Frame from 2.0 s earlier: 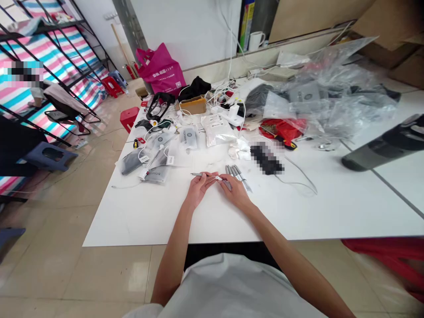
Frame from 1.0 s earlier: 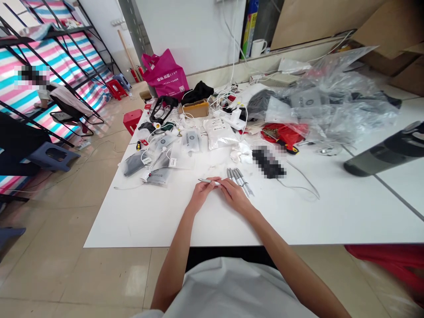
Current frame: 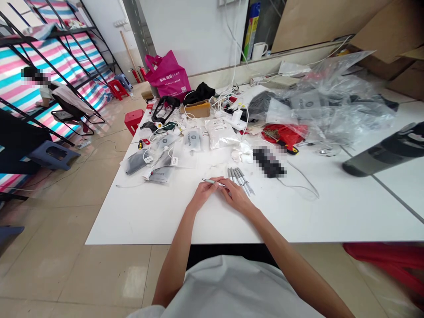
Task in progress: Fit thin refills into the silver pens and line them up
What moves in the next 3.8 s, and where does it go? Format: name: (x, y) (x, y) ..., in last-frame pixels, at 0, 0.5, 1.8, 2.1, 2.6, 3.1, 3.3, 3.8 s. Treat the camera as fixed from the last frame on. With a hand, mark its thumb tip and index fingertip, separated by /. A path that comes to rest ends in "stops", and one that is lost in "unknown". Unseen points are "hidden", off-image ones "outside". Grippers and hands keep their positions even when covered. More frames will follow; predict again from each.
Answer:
left hand: (219, 184)/(225, 181) (219, 184)/(221, 176) (219, 181)/(220, 179) (218, 182)/(219, 180) (216, 181)/(217, 179) (214, 181)/(218, 182) (211, 178)/(217, 176) (208, 177)/(212, 177)
right hand: (222, 188)/(217, 183) (223, 188)/(217, 183) (223, 185)/(221, 183) (223, 185)/(221, 185) (223, 186)/(222, 185) (220, 190)/(219, 192) (214, 198)/(213, 187) (215, 201)/(203, 195)

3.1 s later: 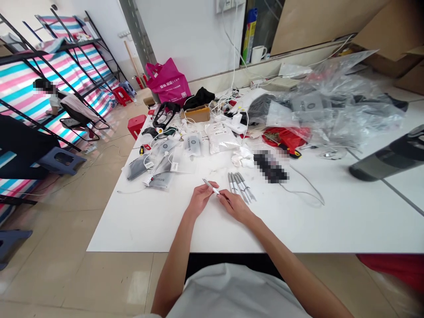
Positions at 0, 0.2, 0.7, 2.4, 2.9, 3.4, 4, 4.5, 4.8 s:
silver pen with grey grip: (215, 190) (213, 191) (209, 188) (251, 185) stops
silver-white pen barrel: (232, 188) (232, 188) (232, 188) (232, 188) (232, 188) (230, 189) (227, 190) (221, 167) (250, 166)
grey pen grip with tip: (230, 178) (230, 178) (230, 178) (230, 178) (230, 178) (230, 180) (208, 184) (208, 172) (240, 177)
right hand: (219, 196)/(218, 199) (213, 205)/(211, 194) (214, 208)/(202, 202) (251, 191)/(251, 184) (248, 192)/(249, 184) (246, 196)/(248, 183) (247, 196)/(247, 184) (232, 161)/(227, 167) (261, 152)/(255, 163)

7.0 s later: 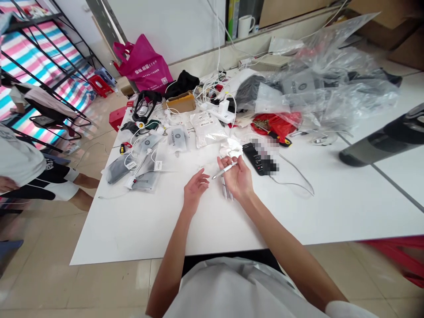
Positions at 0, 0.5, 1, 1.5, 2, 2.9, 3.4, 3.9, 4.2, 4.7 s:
silver-white pen barrel: (229, 167) (207, 183) (200, 188) (203, 187) (213, 183) (213, 182) (215, 180) (220, 182) stops
grey pen grip with tip: (218, 174) (192, 170) (199, 173) (200, 173) (202, 177) (200, 176) (204, 174) (198, 173) (189, 170) (198, 173)
left hand: (208, 184)/(205, 171) (190, 173)/(195, 172) (198, 173)/(204, 174) (198, 174)/(206, 173) (199, 176)/(202, 172) (203, 176)/(202, 176) (207, 178)/(205, 172) (201, 174)/(200, 175) (192, 171)/(193, 171) (202, 175)/(202, 172)
right hand: (239, 153)/(239, 161) (216, 185)/(212, 182) (239, 179)/(238, 178) (230, 183)/(229, 182) (217, 189)/(214, 187) (217, 187)/(212, 183) (218, 185)/(213, 178) (218, 183)/(216, 176) stops

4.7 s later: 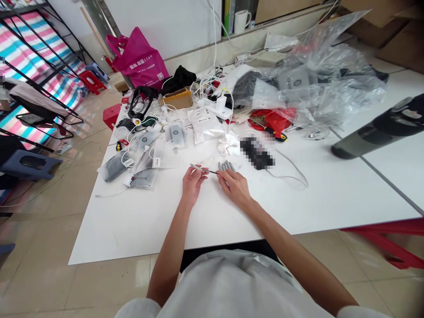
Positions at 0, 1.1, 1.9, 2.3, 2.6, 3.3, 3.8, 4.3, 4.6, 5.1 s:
grey pen grip with tip: (197, 168) (189, 169) (192, 171) (194, 171) (187, 170) (194, 170) (185, 169) (191, 171) (187, 171) (187, 171)
left hand: (201, 170)/(201, 167) (199, 169)/(201, 169) (200, 170)/(202, 169) (203, 171)/(205, 172) (193, 168)/(196, 171) (203, 171)/(205, 172) (192, 168)/(195, 169) (198, 170)/(203, 170) (194, 169)/(199, 169) (195, 170)/(200, 170)

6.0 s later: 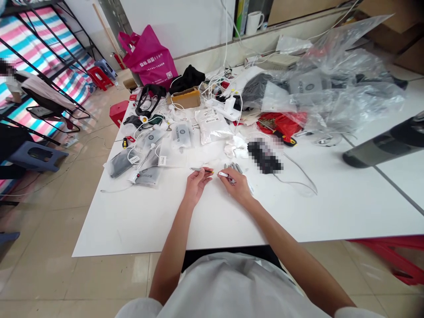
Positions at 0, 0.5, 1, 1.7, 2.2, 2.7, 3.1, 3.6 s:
silver-white pen barrel: (226, 177) (222, 181) (223, 183) (227, 177) (222, 173) (221, 170) (226, 167) (230, 167)
grey pen grip with tip: (197, 170) (196, 165) (200, 155) (204, 162) (197, 164) (203, 165) stops
left hand: (205, 169)/(209, 170) (204, 168)/(209, 163) (205, 160)/(213, 154) (209, 165)/(214, 165) (204, 166)/(209, 166) (210, 170)/(215, 168) stops
right hand: (221, 175)/(219, 176) (219, 182)/(216, 181) (220, 184)/(217, 185) (221, 178)/(220, 177) (219, 173)/(220, 169) (218, 170)/(214, 169) (218, 168)/(218, 166) (220, 168)/(221, 162)

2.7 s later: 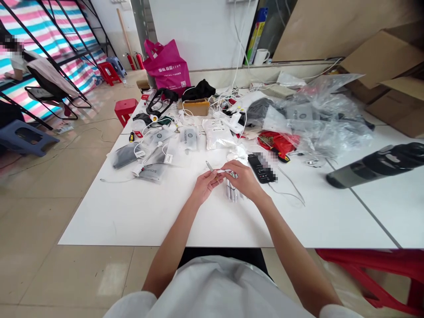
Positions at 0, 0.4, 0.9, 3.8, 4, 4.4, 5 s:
silver-white pen barrel: (227, 172) (232, 170) (234, 171) (282, 205) (243, 160) (226, 175) (215, 179)
grey pen grip with tip: (209, 166) (209, 166) (208, 165) (202, 165) stops
left hand: (216, 172)/(220, 171) (215, 171)/(217, 170) (215, 171)/(218, 170) (208, 169)/(211, 167) stops
right hand: (224, 172)/(221, 171) (226, 170)/(225, 168) (226, 171)/(226, 166) (256, 182)/(252, 174) (241, 163)/(235, 154) (220, 174)/(219, 172) (211, 177)/(207, 174)

